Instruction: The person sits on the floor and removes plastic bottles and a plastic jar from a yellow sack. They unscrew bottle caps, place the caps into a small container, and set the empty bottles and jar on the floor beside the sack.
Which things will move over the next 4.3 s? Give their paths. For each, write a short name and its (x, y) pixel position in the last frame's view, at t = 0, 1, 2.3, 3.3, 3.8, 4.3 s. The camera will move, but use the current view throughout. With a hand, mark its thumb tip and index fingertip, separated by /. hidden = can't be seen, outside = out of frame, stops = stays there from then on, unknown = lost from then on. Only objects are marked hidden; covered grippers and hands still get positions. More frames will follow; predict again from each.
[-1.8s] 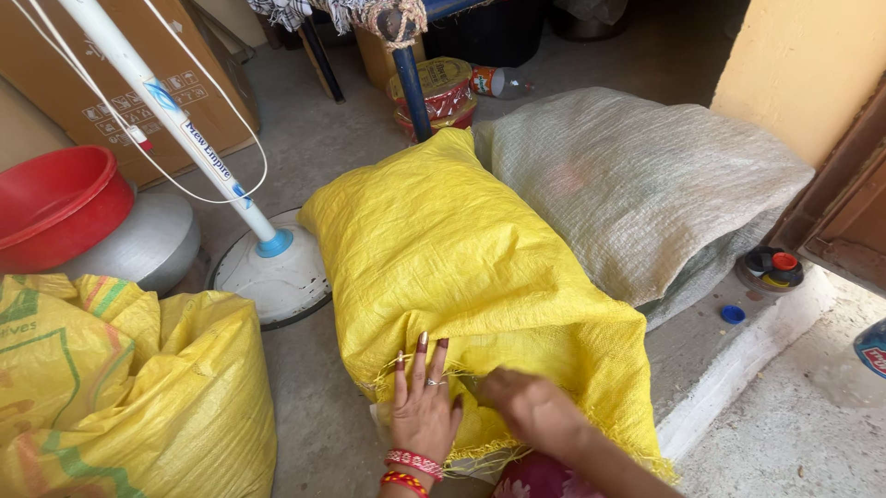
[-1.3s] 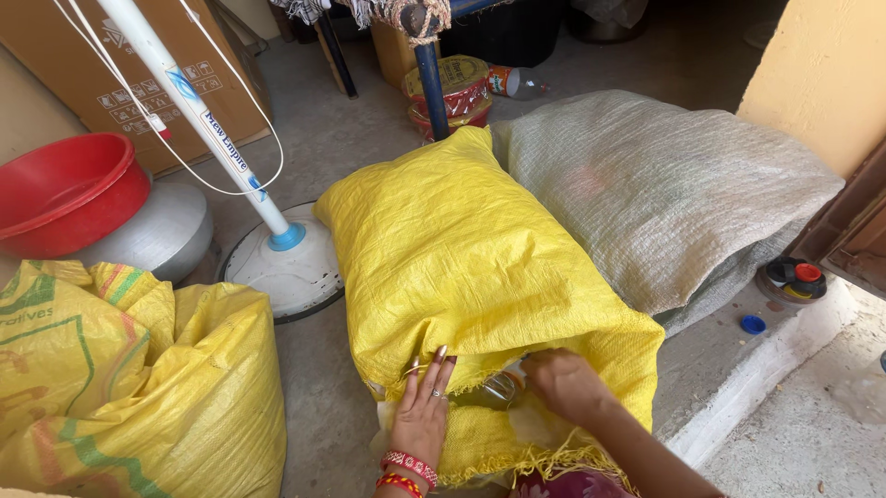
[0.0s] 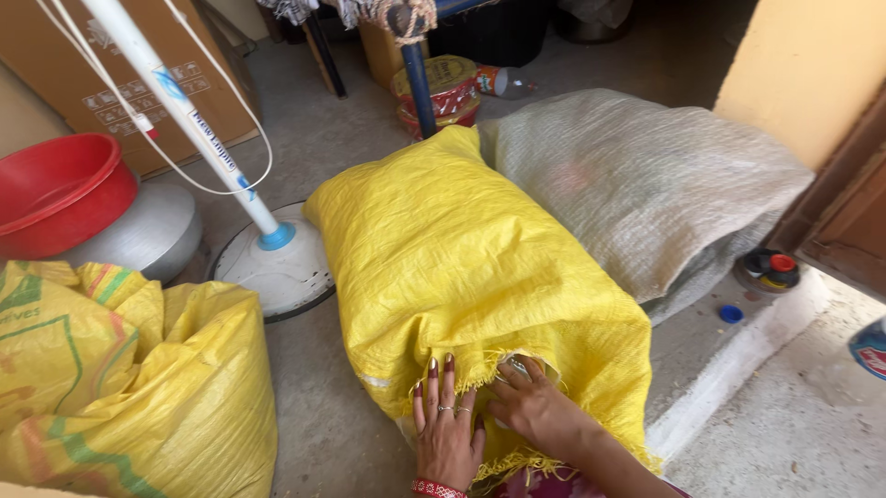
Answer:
large clear bottle with white, blue and orange label: (496, 387) (662, 396) (724, 460) (712, 471) (719, 470) (711, 464)
white bottle cap: hidden (770, 417) outside outside outside outside
left hand: (481, 428)/(470, 381) (664, 444)/(668, 350) (744, 490)/(796, 441) outside/(767, 447) outside/(765, 445) outside/(768, 441)
right hand: (508, 426)/(491, 404) (761, 438)/(765, 402) outside outside outside outside

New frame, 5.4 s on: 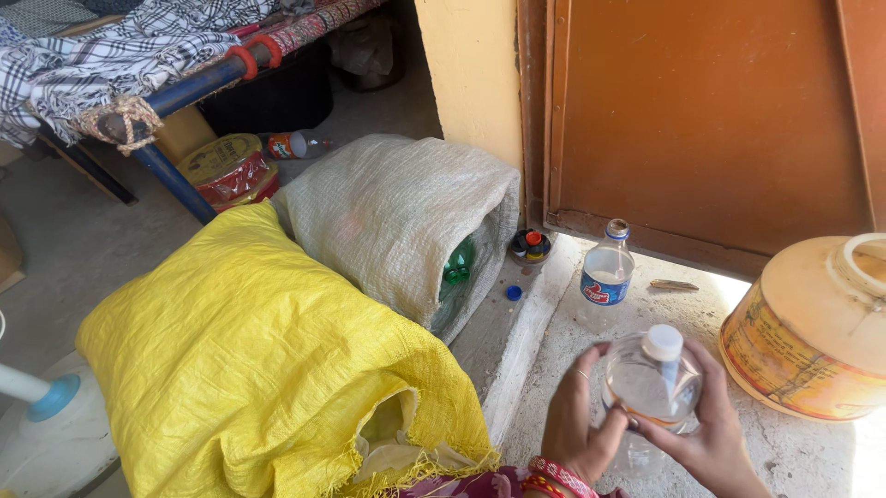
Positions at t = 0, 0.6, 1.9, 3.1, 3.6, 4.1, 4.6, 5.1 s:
large clear bottle with white, blue and orange label: (647, 394) (641, 408) (650, 413) (650, 394) (658, 398) (669, 380) (659, 406) (664, 414)
white bottle cap: (663, 342) (631, 345) hidden hidden hidden hidden hidden hidden
left hand: (625, 408)/(599, 342) (652, 330)/(668, 316) (670, 303)/(673, 344) (668, 305)/(676, 340) (663, 290)/(671, 329) (684, 314)/(683, 342) (690, 305)/(695, 342) (681, 300)/(690, 336)
right hand: (636, 424)/(688, 343) (610, 441)/(661, 360) (635, 400)/(641, 360) (678, 324)/(678, 343) (655, 351)/(635, 329) (626, 352)/(637, 316) (622, 432)/(664, 363) (619, 439)/(664, 365)

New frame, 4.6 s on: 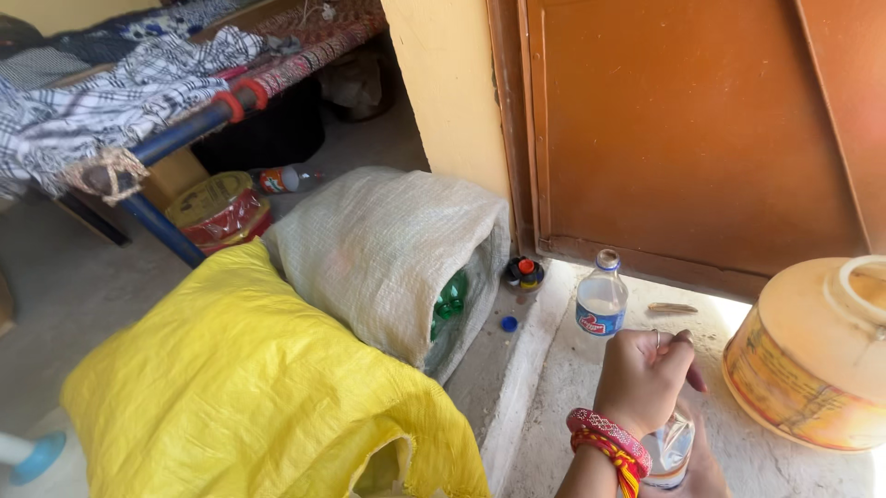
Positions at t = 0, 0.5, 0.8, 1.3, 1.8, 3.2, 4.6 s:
large clear bottle with white, blue and orange label: (666, 450) (671, 458) (656, 466) (662, 452) (643, 458) (541, 459) (538, 458)
white bottle cap: hidden hidden hidden hidden (621, 393) (653, 441) (655, 442)
left hand: (689, 344)/(698, 384) (679, 340)/(691, 378) (721, 391)/(705, 420) (701, 347)/(701, 379) (677, 417)/(624, 349) (539, 483)/(538, 420) (529, 469)/(535, 421)
right hand: (630, 475)/(668, 398) (627, 482)/(668, 400) (622, 469)/(657, 392) (622, 475)/(649, 399) (624, 463)/(652, 392) (660, 431)/(642, 430) (662, 432)/(640, 434)

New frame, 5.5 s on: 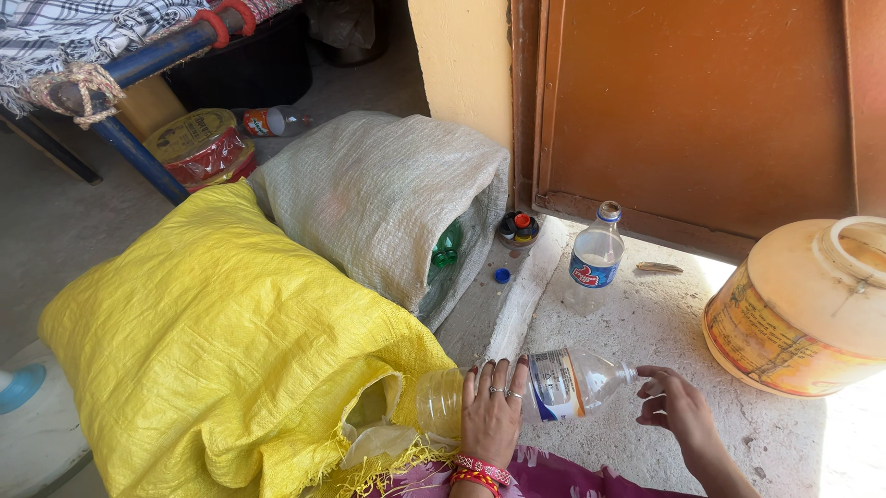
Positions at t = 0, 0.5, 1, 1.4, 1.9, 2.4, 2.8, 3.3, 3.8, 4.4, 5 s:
large clear bottle with white, blue and orange label: (523, 391) (524, 388) (530, 389) (596, 373) (698, 299) (683, 244) (698, 243) (704, 237) (666, 281) stops
small clear bottle with blue Thums Up label: (594, 261) (594, 261) (594, 261) (594, 261) (594, 261) (594, 261) (594, 261) (594, 261) (595, 253) (638, 240) (642, 239)
left hand: (516, 400)/(520, 359) (515, 397)/(519, 357) (525, 408)/(522, 355) (544, 412)/(513, 351) (525, 395)/(502, 359) (521, 391)/(499, 358) (522, 393)/(500, 360) (523, 395)/(503, 361) (525, 391)/(504, 359) stops
right hand: (661, 379)/(637, 373) (669, 358)/(640, 368) (637, 380)/(623, 366) (691, 363)/(679, 346) (735, 283)/(759, 279) (700, 198)/(732, 199) (721, 197)/(752, 198) (720, 174)/(763, 169) (598, 214)/(624, 207) (640, 194)/(674, 184) (628, 188)/(632, 180)

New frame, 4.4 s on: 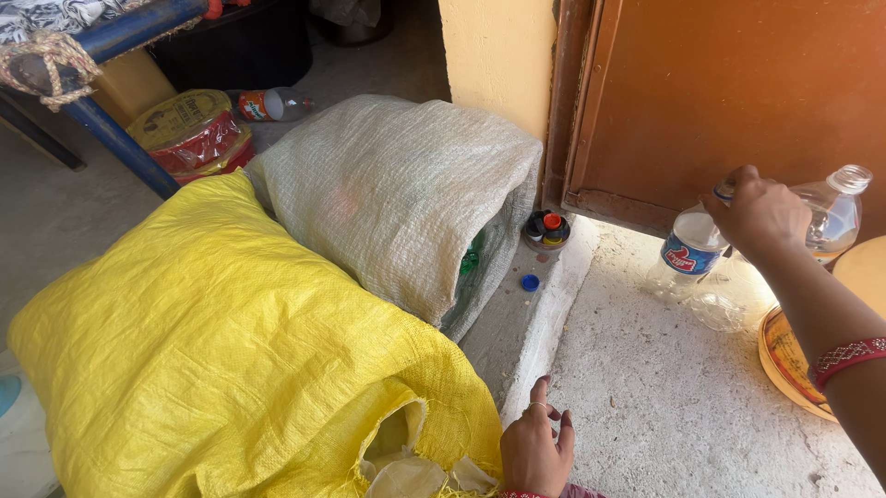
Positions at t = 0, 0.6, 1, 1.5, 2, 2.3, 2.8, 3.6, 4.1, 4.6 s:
plain yellow woven sack: (242, 346) (242, 346) (242, 346) (242, 346) (242, 346) (242, 346) (242, 346) (252, 378) (265, 365) (254, 368)
white bottle cap: hidden hidden (569, 270) (546, 256) stops
blue bottle cap: (529, 282) (529, 282) (529, 282) (529, 282) (529, 274) (522, 264) (528, 258) (528, 269) stops
left hand: (566, 419)/(540, 379) (568, 418)/(542, 378) (566, 410)/(537, 372) (568, 406)/(539, 371) (568, 405)/(540, 371) (567, 405)/(540, 372) (567, 407)/(540, 373) (406, 421)/(386, 406) (357, 459)/(352, 435) (302, 448)/(312, 423)
right hand: (698, 198)/(736, 187) (687, 192)/(691, 182) (565, 270)/(566, 272) (543, 265)/(556, 248) (530, 291)/(534, 282) (537, 285)/(537, 271) (533, 280)/(524, 264) (531, 449)/(524, 423) (513, 453)/(502, 428) (394, 426)/(385, 394)

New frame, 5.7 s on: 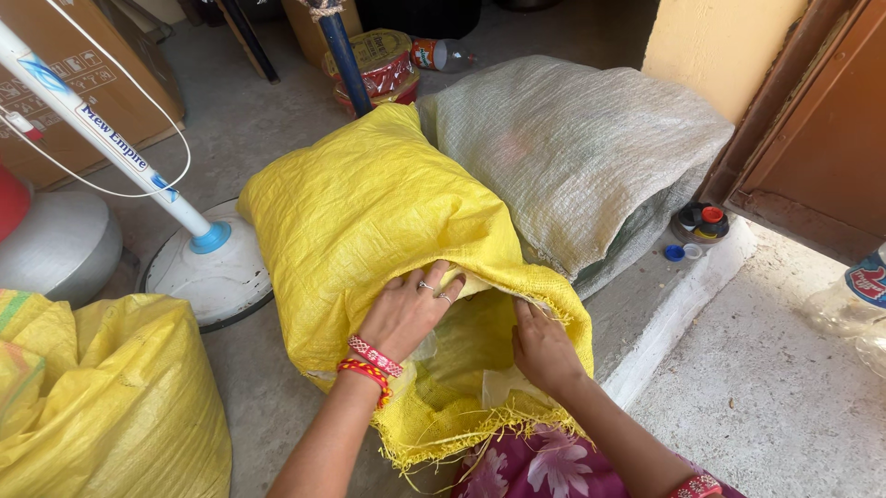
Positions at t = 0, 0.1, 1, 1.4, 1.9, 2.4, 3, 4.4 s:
plain yellow woven sack: (401, 263) (401, 261) (398, 265) (413, 272) (419, 275) (411, 269) (396, 266) (424, 274)
white wide-mouth plastic jar: hidden hidden (486, 299) (522, 319) (553, 351) (602, 365) (659, 356) outside
left hand: (432, 300)/(454, 274) (442, 297)/(458, 267) (472, 291)/(475, 272) (510, 286)/(516, 262) (574, 311)/(573, 273) (579, 277)/(577, 264) (561, 260)/(553, 250) (616, 384)/(612, 339)
right hand: (518, 330)/(520, 291) (516, 326)/(521, 283) (497, 302)/(494, 297) (536, 328)/(529, 324) (566, 364)/(574, 370) (628, 373)/(632, 363) (768, 353)/(755, 335) outside

